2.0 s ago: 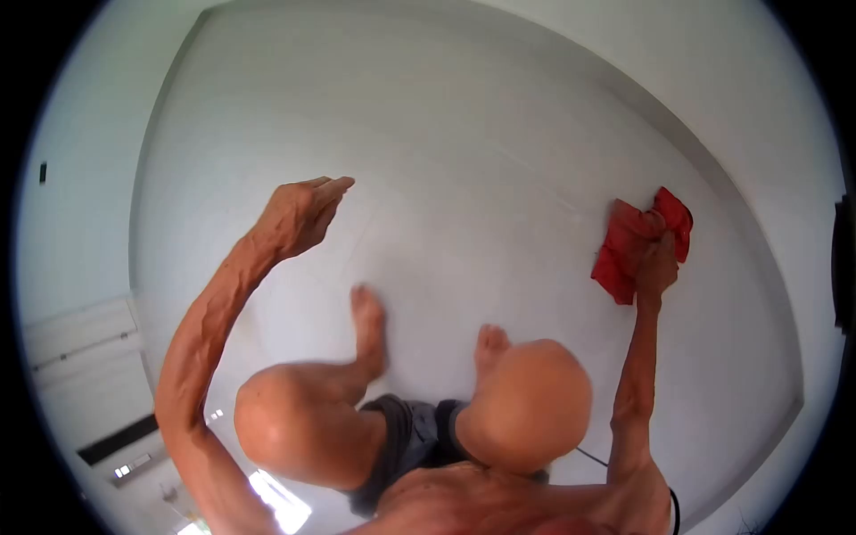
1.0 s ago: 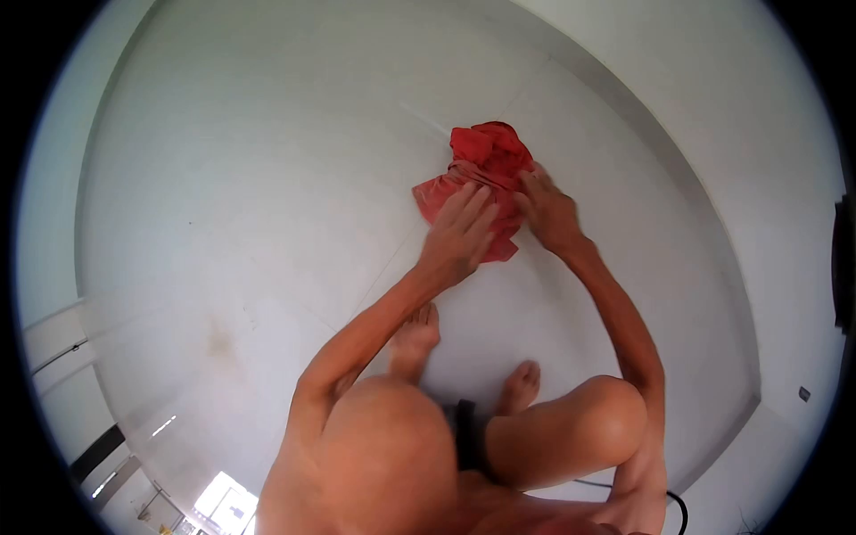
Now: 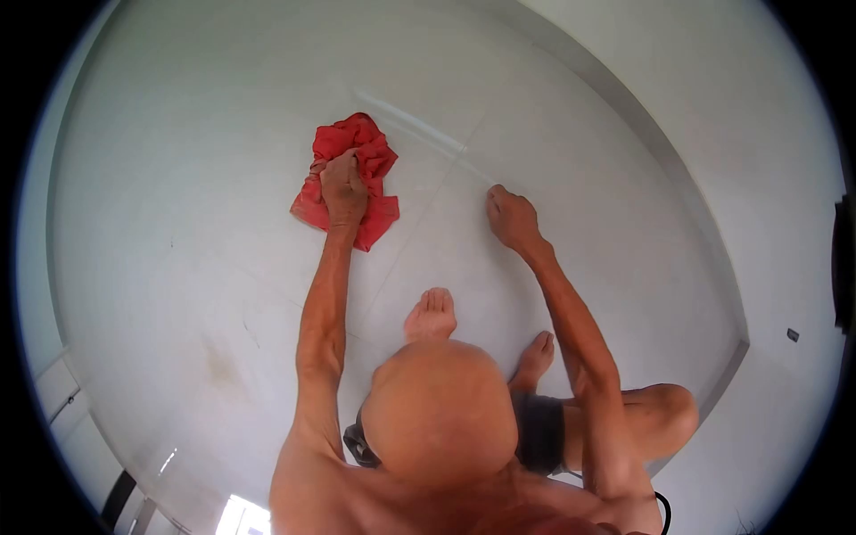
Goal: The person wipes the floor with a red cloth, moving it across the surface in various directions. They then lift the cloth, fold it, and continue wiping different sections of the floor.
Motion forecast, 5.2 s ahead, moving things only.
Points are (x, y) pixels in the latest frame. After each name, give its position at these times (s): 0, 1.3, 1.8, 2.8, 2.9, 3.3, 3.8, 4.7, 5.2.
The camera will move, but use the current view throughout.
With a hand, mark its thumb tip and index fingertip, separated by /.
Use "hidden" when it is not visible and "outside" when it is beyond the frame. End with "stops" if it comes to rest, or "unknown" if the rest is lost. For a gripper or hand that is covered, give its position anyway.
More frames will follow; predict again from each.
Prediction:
red cloth: (348, 178) (472, 182) (523, 205) (447, 379) (336, 297) (348, 407) (300, 507) outside (260, 514)
left hand: (354, 158)/(359, 150) (461, 222)/(467, 196) (509, 240)/(521, 217) (430, 387)/(432, 379) (349, 335)/(350, 323) (327, 434)/(328, 430) (306, 534)/(307, 531) outside (275, 531)/(266, 521)
right hand: (489, 204)/(493, 203) (469, 193)/(484, 177) (538, 203)/(543, 199) (437, 351)/(442, 342) (364, 288)/(369, 279) (382, 392)/(386, 380) (307, 494)/(311, 489) outside (264, 507)/(264, 500)

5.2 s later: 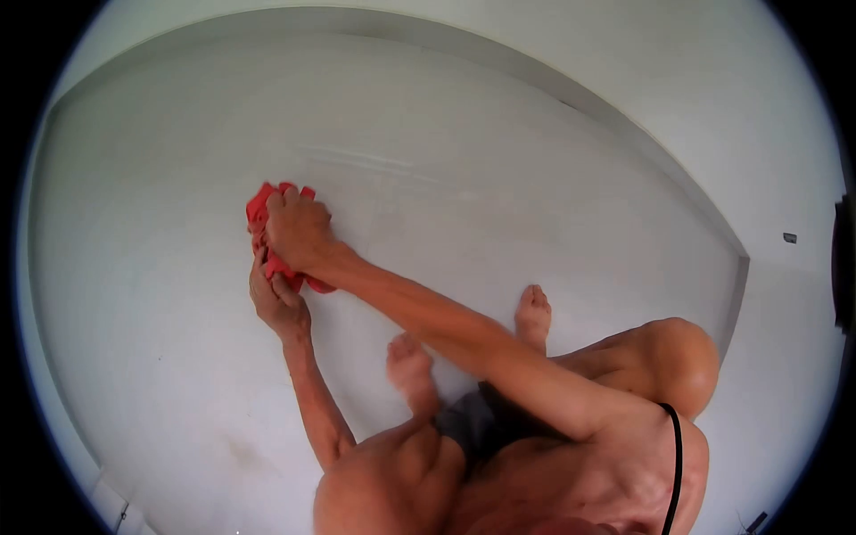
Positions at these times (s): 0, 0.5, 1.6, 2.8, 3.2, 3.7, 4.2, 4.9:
red cloth: (284, 233) (489, 220) (455, 183) (741, 229) (565, 251) (660, 277) (667, 245) (716, 226)
left hand: (289, 269)/(284, 251) (491, 251)/(494, 245) (452, 221)/(459, 214) (742, 270)/(748, 262) (574, 321)/(580, 311) (646, 345)/(663, 325) (645, 240)/(630, 198) (696, 265)/(709, 246)
right hand: (294, 223)/(299, 210) (529, 224)/(532, 222) (508, 185)/(513, 184) (739, 210)/(736, 211) (575, 226)/(574, 221) (696, 234)/(695, 221) (690, 234)/(703, 223) (731, 234)/(737, 217)

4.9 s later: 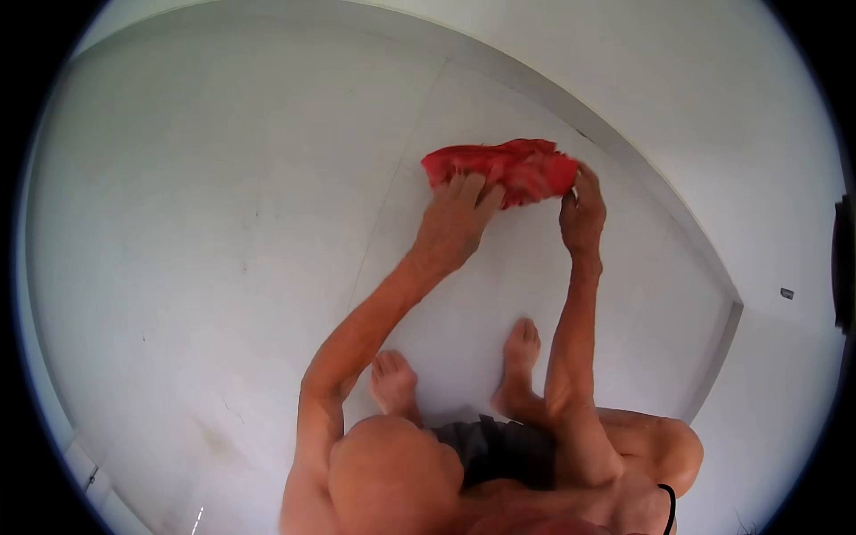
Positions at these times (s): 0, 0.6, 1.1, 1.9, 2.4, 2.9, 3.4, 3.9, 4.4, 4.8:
red cloth: (502, 173) (494, 198) (499, 237) (430, 472) (518, 354) (427, 432) (416, 465) (410, 468) stops
left hand: (480, 210)/(490, 191) (505, 229)/(513, 197) (524, 256)/(515, 224) (466, 469)/(440, 472) (532, 367)/(525, 349) (444, 445)/(424, 440) (447, 455)/(423, 455) stops
right hand: (566, 186)/(575, 168) (518, 195)/(539, 179) (518, 213)/(525, 189) (462, 467)/(438, 458) (535, 331)/(542, 311) (444, 438)/(436, 429) (514, 366)/(519, 365) (513, 367)/(510, 368) stops

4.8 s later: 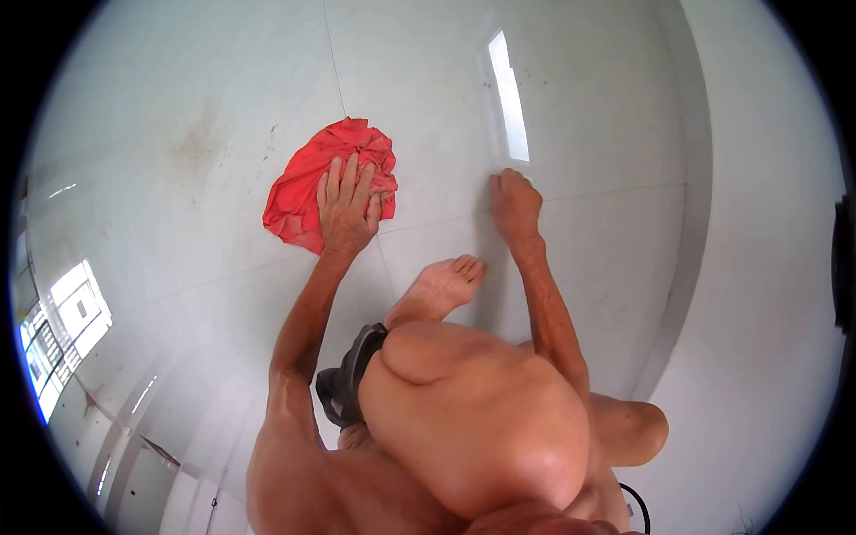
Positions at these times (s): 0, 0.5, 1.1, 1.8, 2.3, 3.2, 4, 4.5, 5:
right hand: (502, 179)/(503, 186) (492, 184)/(492, 183) (479, 172)/(479, 173) (479, 169)/(482, 174) (476, 166)/(480, 177) (478, 165)/(485, 177) (441, 185)/(445, 188) (430, 190)/(434, 193) (433, 185)/(440, 191)

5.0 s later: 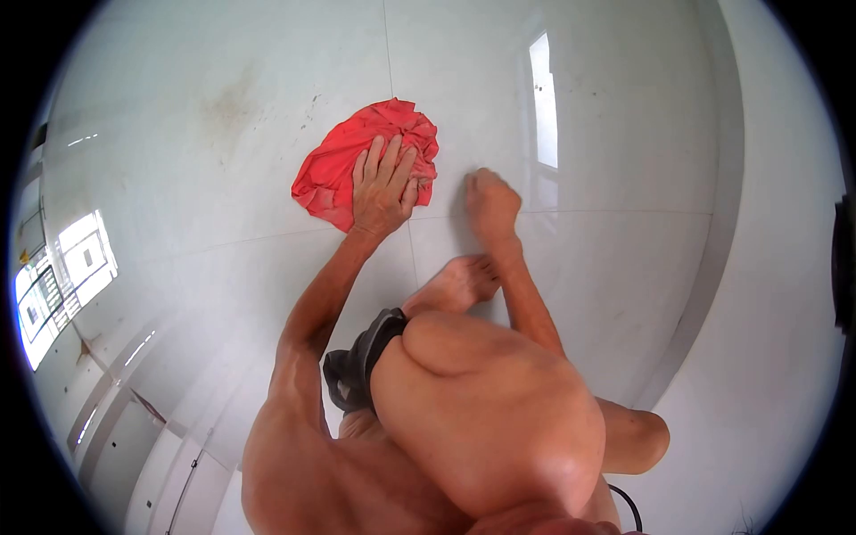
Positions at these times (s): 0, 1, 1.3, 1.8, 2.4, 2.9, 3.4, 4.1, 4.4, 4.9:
red cloth: (365, 163) (365, 163) (371, 164) (537, 189) (311, 59) (575, 142) (574, 90) outside (561, 178) (558, 178)
left hand: (413, 178)/(411, 149) (413, 178)/(411, 149) (416, 180)/(418, 154) (558, 245)/(584, 230) (345, 30)/(349, 29) (597, 179)/(601, 179) (580, 128)/(591, 124) outside (570, 199)/(581, 193) (554, 222)/(579, 212)
right hand: (472, 180)/(479, 187) (476, 178)/(481, 186) (533, 171)/(531, 177) (608, 255)/(605, 244) (601, 242)/(601, 239) (584, 238)/(590, 234) (577, 242)/(584, 235) (583, 235)/(587, 230) (587, 261)/(590, 255) (596, 240)/(598, 234)

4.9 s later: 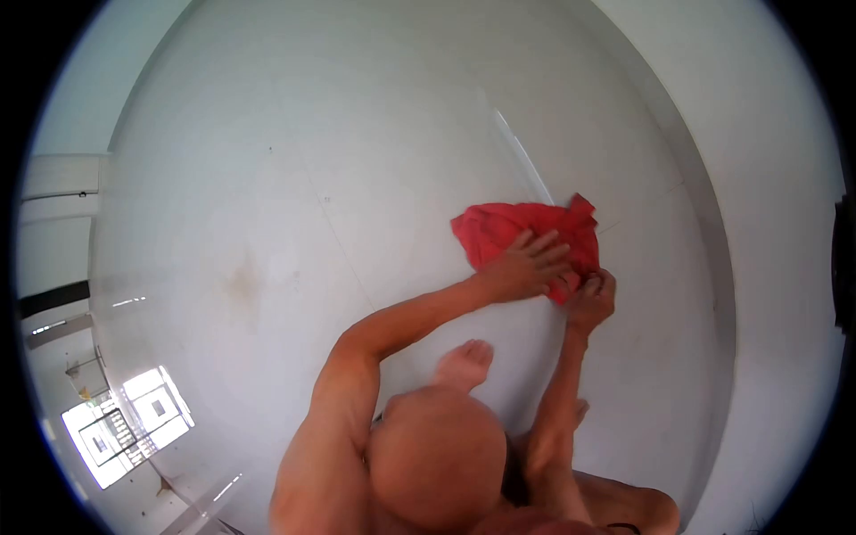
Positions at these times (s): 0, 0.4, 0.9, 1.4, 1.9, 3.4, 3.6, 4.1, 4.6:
red cloth: (528, 242) (353, 182) (332, 171) (333, 169) (539, 149) (260, 147) (239, 155) (481, 100) (300, 119)
left hand: (545, 286)/(565, 263) (383, 185)/(375, 161) (358, 163)/(344, 146) (351, 154)/(345, 145) (548, 168)/(552, 154) (256, 125)/(257, 121) (215, 121)/(229, 121) (560, 142)/(561, 113) (334, 81)/(331, 66)
right hand: (599, 279)/(601, 272) (574, 270)/(575, 264) (677, 256)/(674, 250) (658, 286)/(661, 278) (617, 316)/(618, 309) (620, 308)/(625, 315) (612, 319)/(615, 326) (603, 332)/(597, 332) (691, 332)/(687, 336)

